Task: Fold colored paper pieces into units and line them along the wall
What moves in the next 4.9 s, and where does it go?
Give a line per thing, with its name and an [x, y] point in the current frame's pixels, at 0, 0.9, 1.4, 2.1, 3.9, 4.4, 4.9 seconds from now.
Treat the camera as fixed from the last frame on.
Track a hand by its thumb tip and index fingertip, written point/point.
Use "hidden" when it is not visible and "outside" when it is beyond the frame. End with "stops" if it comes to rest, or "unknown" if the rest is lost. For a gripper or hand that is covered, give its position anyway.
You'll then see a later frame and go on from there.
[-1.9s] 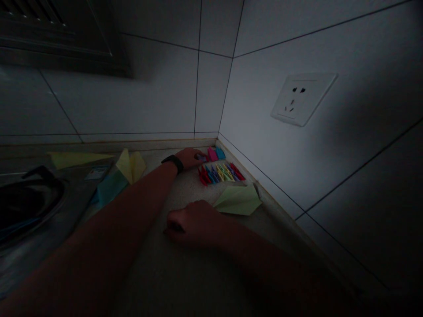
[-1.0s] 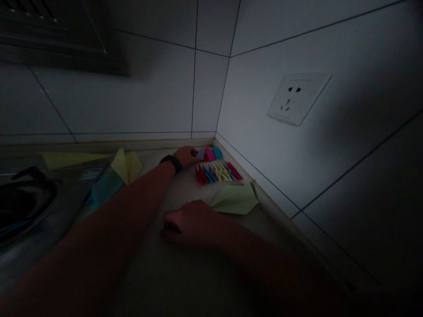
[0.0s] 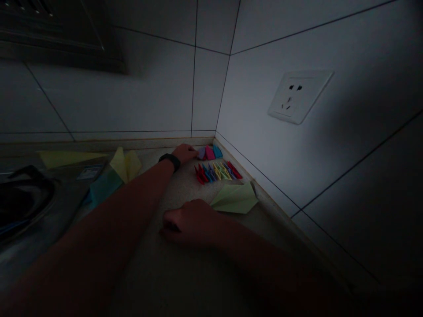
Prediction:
left hand: [199, 153]/[196, 157] [199, 154]/[196, 152] [202, 156]/[198, 155] [204, 160]/[198, 152] unknown

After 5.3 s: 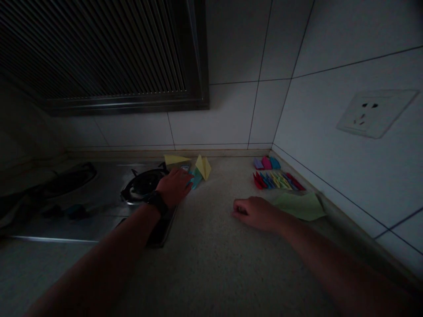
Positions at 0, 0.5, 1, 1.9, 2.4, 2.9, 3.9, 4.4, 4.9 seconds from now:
light blue paper airplane: [196, 178] [192, 174] [200, 165] [225, 185] [232, 192] [230, 188] [232, 185] stops
left hand: [192, 183]/[194, 178] [191, 183]/[192, 176] [191, 176]/[195, 167] [212, 192]/[212, 189] [219, 209]/[215, 208] [219, 206]/[215, 210] [214, 198]/[212, 201] [215, 211]/[215, 212] [218, 216]/[215, 216]
right hand: [235, 215]/[238, 216] [235, 214]/[239, 216] [235, 217]/[237, 215] [239, 187]/[239, 193] [240, 187]/[245, 193] [235, 193]/[239, 198] [244, 185]/[249, 191] [242, 188]/[248, 193] [243, 191]/[248, 195]

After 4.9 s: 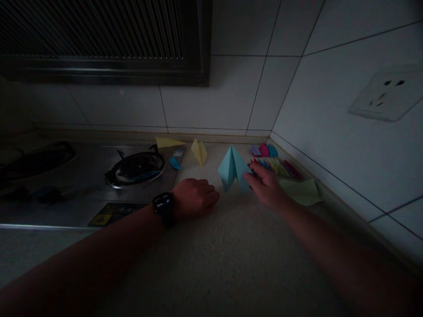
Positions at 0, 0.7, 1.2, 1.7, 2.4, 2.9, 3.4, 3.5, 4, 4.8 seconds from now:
light blue paper airplane: [233, 169] [235, 170] [226, 179] [225, 170] [222, 175] [221, 171] [218, 183] [220, 189] [215, 195] [247, 162]
left hand: [215, 201]/[212, 201] [216, 197]/[216, 195] [216, 186]/[212, 181] [208, 176]/[206, 179] [203, 169]/[205, 170] [204, 171]/[201, 168] [207, 177]/[207, 174] [210, 179]/[209, 178] [210, 179]/[210, 178] [204, 169]/[205, 170]
right hand: [243, 175]/[248, 180] [244, 173]/[248, 178] [236, 181]/[241, 187] [241, 175]/[244, 179] [242, 177]/[232, 174] [243, 175]/[233, 170] [238, 176]/[239, 176] [239, 175]/[239, 172] [234, 185]/[227, 179] [254, 163]/[254, 165]

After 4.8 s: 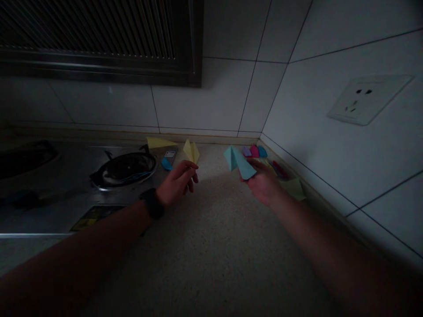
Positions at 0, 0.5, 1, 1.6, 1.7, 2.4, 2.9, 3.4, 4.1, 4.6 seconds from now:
light blue paper airplane: [238, 162] [247, 165] [284, 174] [282, 180] [282, 182] [276, 191] [265, 192] [263, 191] hidden hidden
left hand: [196, 170]/[197, 170] [198, 174]/[200, 175] [201, 181]/[204, 182] [202, 184]/[205, 185] [202, 184]/[205, 185] [203, 186]/[204, 188] [203, 188]/[205, 190] [200, 191]/[205, 192] [180, 178]/[180, 175] [172, 168]/[172, 168]
right hand: [245, 164]/[245, 165] [250, 162]/[248, 163] [301, 159]/[296, 159] [297, 168]/[293, 171] [298, 172]/[294, 174] [272, 180]/[265, 178] [271, 193]/[265, 192] [271, 192]/[267, 193] [254, 184]/[248, 183] [251, 185]/[246, 186]

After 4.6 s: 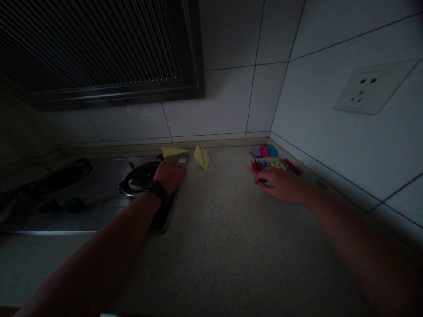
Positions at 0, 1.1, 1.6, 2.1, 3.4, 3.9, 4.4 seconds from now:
small bright blue paper boat: hidden [232, 195] [232, 196] [229, 192] [230, 188] stops
left hand: [185, 173]/[185, 173] [218, 196]/[227, 197] [217, 197]/[226, 197] [219, 192]/[222, 189] [219, 185]/[218, 186] [218, 182]/[216, 187] [221, 187]/[217, 194]
right hand: [261, 185]/[257, 186] [240, 200]/[238, 198] [240, 202]/[238, 197] [240, 194]/[239, 195] [241, 187]/[238, 187] [239, 192]/[239, 189] [240, 189]/[240, 186]

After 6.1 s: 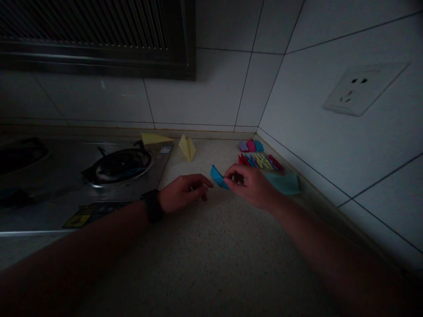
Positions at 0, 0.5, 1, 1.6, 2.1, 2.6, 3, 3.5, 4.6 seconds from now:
small bright blue paper boat: [219, 178] [216, 182] [214, 185] [213, 185] [214, 189] [215, 198] [211, 180] [207, 173] [222, 165]
left hand: [207, 188]/[212, 188] [208, 190]/[212, 189] [208, 189]/[208, 190] [208, 191]/[208, 191] [208, 193]/[209, 193] [210, 198]/[210, 199] [207, 183]/[205, 186] [204, 176]/[202, 180] [207, 200]/[209, 199]
right hand: [226, 181]/[226, 181] [222, 185]/[223, 185] [220, 188]/[220, 188] [219, 192]/[220, 189] [219, 196]/[219, 193] [219, 206]/[218, 205] [219, 200]/[221, 197] [220, 189]/[222, 191] [235, 172]/[236, 176]

